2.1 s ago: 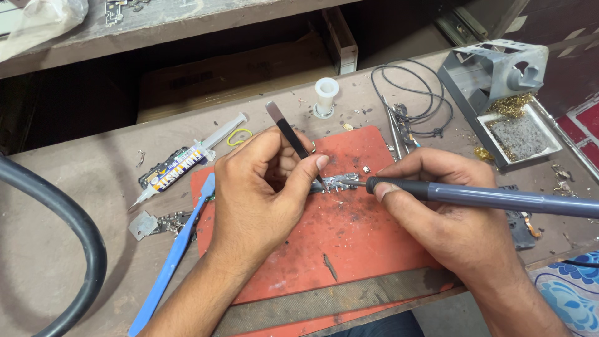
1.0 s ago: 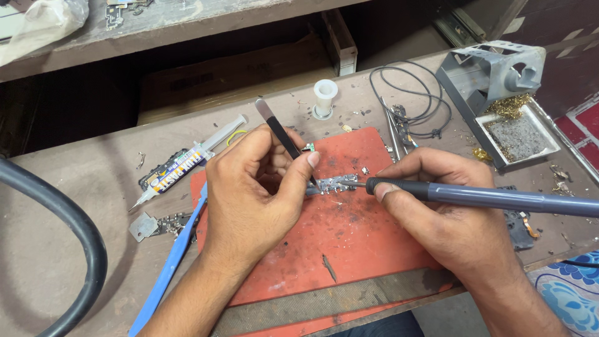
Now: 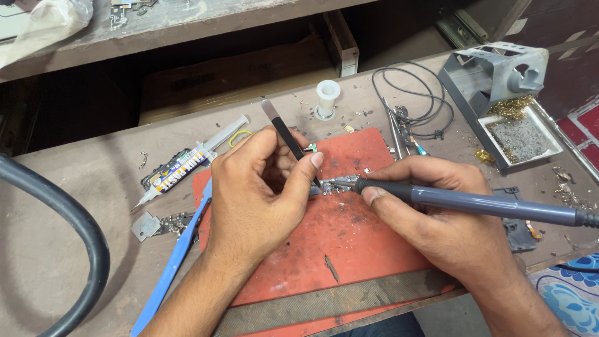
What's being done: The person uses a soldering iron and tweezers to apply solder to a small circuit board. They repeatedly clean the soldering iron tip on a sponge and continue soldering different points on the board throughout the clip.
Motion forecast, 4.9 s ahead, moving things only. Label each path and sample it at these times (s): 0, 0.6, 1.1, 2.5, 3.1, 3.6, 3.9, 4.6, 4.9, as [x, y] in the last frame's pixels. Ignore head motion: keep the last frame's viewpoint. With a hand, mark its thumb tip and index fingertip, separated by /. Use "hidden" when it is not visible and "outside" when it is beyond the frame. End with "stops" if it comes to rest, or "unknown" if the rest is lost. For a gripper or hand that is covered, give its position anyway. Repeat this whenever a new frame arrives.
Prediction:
blue-grey soldering iron: [461, 200] [463, 199] [467, 198] [474, 201] [472, 202] stops
black tweezers: [290, 140] [293, 141] [300, 146] [315, 151] stops
left hand: [315, 157]/[302, 159] [318, 155]/[304, 154] [321, 160]/[308, 161] [333, 165]/[302, 180] stops
right hand: [371, 194]/[372, 186] [373, 192]/[376, 185] [378, 189]/[377, 178] [385, 194]/[384, 188] [385, 197]/[385, 191] [382, 197]/[381, 191] stops

